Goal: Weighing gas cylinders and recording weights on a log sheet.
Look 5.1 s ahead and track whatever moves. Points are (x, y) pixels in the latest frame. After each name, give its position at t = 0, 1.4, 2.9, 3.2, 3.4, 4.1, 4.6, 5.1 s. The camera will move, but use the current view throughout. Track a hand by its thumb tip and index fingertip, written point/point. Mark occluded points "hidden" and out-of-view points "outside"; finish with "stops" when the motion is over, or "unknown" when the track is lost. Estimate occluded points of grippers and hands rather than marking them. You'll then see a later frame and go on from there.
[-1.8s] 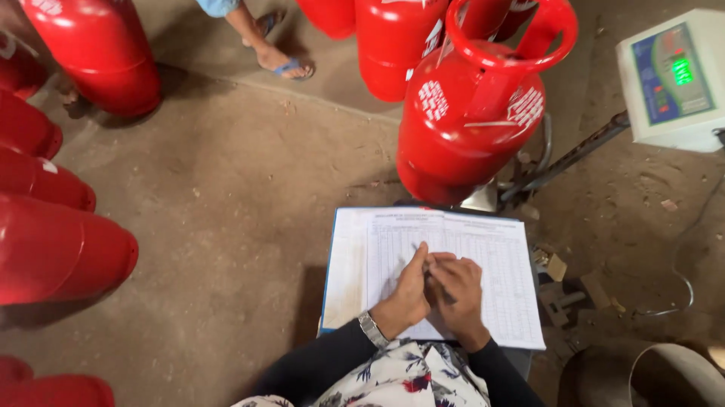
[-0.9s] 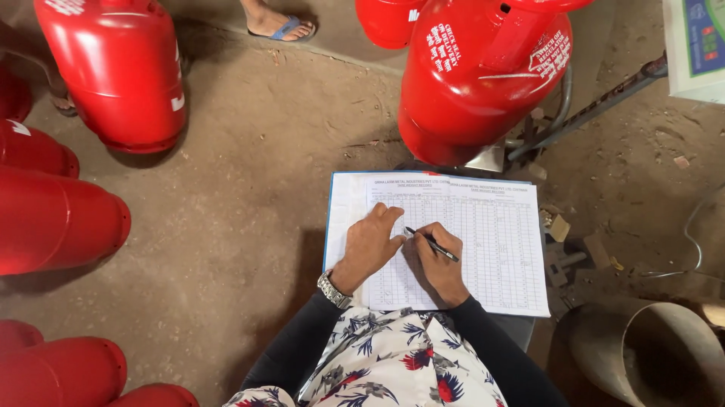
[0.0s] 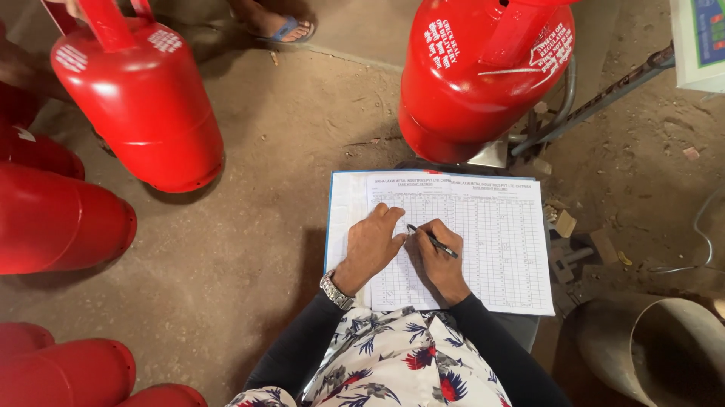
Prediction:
black pen: (435, 243) (439, 218) hidden (465, 211) stops
left hand: (404, 238)/(401, 213) (454, 197)/(471, 200) unknown
right hand: (419, 232)/(420, 238) (454, 221)/(458, 207) unknown

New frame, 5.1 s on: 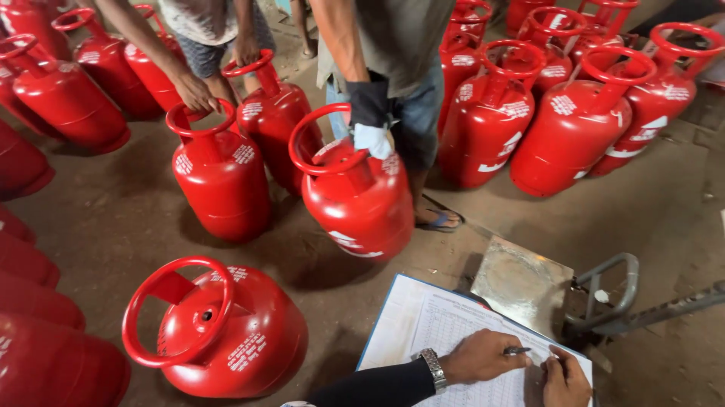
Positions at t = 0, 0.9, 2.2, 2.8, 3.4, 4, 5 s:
black pen: (517, 350) (561, 206) hidden (483, 344) (495, 356) (473, 333) (464, 398)
left hand: (529, 363)/(516, 361) (579, 212)/(578, 192) (592, 196)/(591, 177) (498, 348)/(497, 359) (510, 360)/(501, 364) (486, 334)/(499, 345) (404, 342)/(405, 323)
right hand: (553, 359)/(553, 349) (551, 364)/(551, 354) (552, 367)/(551, 355) (564, 356)/(570, 348) (623, 238)/(623, 237) (533, 317)/(536, 312) outside/(453, 388)

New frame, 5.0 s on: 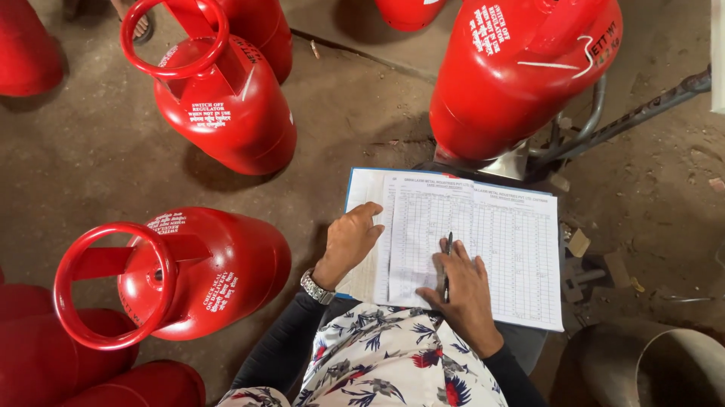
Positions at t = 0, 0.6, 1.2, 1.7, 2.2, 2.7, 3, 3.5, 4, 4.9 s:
black pen: (447, 266) (621, 323) (494, 293) (498, 293) (499, 291) (504, 295) (513, 288) (470, 230) (489, 211) (487, 214)
left hand: (381, 229)/(378, 211) (434, 234)/(436, 202) (470, 258)/(487, 207) (469, 256)/(489, 204) (470, 255)/(490, 203) (470, 256)/(488, 205) (486, 246)/(482, 219) (489, 216)/(501, 224) (502, 215)/(496, 225) (505, 226)/(493, 226)
right hand: (419, 294)/(437, 259) (591, 297)/(613, 293) (480, 278)/(479, 278) (483, 276)/(480, 280) (486, 272)/(485, 280) (491, 278)/(487, 284) (503, 276)/(499, 276) (483, 241)/(496, 221) (516, 219)/(514, 214) (508, 216)/(505, 212)

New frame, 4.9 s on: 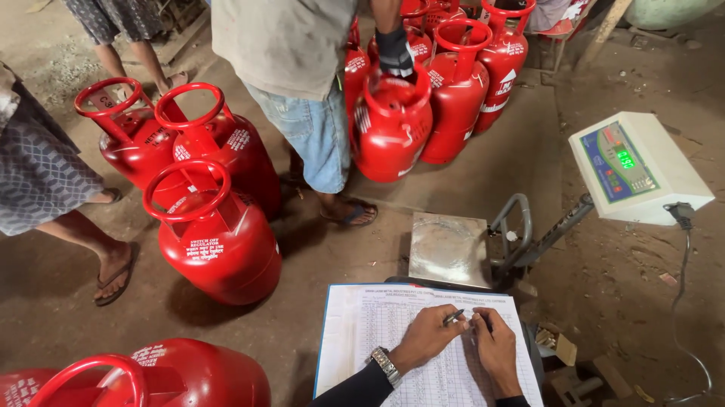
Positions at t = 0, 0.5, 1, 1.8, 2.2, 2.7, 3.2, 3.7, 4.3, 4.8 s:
black pen: (452, 317) (452, 317) (450, 318) (454, 318) (454, 319) (425, 248) (513, 163) (482, 152) (471, 158) (421, 311)
left hand: (468, 324)/(461, 327) (467, 326)/(460, 327) (461, 325)/(456, 321) (466, 326)/(459, 327) (466, 326)/(459, 328) (440, 235)/(437, 224) (523, 158)/(508, 164) (497, 151)/(484, 159) (484, 162)/(484, 158) (439, 307)/(447, 319)

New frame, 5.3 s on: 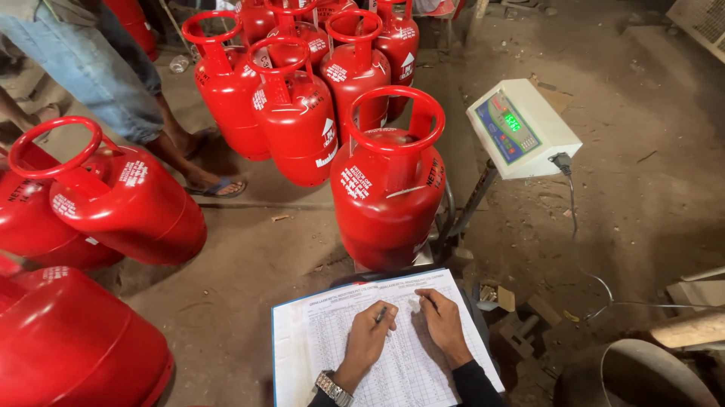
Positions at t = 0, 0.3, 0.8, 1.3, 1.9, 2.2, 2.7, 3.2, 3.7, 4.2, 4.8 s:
black pen: (381, 315) (376, 313) (384, 316) (383, 312) (374, 343) (375, 362) (464, 363) (456, 384) (457, 383) (459, 380) (466, 383)
left hand: (395, 308)/(397, 321) (391, 306)/(393, 315) (397, 310)/(398, 319) (397, 308)/(396, 319) (367, 321)/(393, 313) (368, 328)/(397, 328) (384, 295)/(390, 300) (388, 300)/(390, 303) stops
right hand: (423, 300)/(418, 292) (432, 292)/(428, 280) (435, 191)/(437, 187) (430, 190)/(432, 188) (383, 342)/(381, 335) (382, 362)/(375, 346) (450, 352)/(454, 352) (440, 373)/(442, 375) (443, 371)/(445, 373) (443, 367)/(445, 372) (449, 372)/(449, 375)

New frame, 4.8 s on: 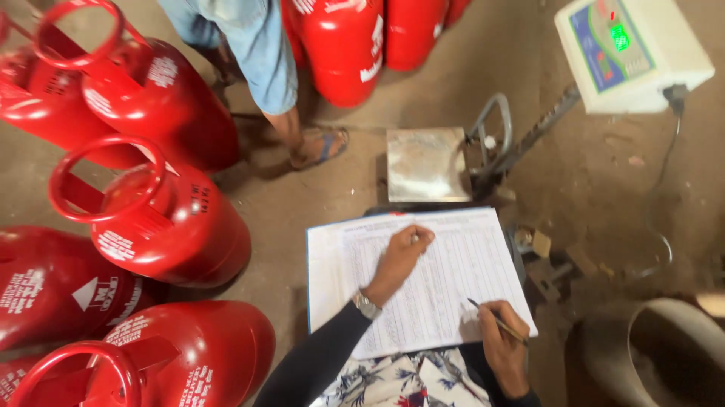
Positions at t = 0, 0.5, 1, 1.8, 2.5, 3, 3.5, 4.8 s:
black pen: (498, 322) (428, 267) (424, 216) (445, 219) (441, 220) (446, 227) (416, 182) (455, 39)
left hand: (432, 236)/(433, 240) (439, 246)/(456, 252) (433, 212)/(438, 216) (452, 228)/(449, 217) (445, 227)/(446, 215) (456, 232)/(445, 234) (430, 172)/(431, 169) (477, 36)/(471, 45)
right hand: (483, 309)/(481, 312) (438, 279)/(446, 249) (463, 205)/(463, 201) (461, 193)/(460, 190) unknown

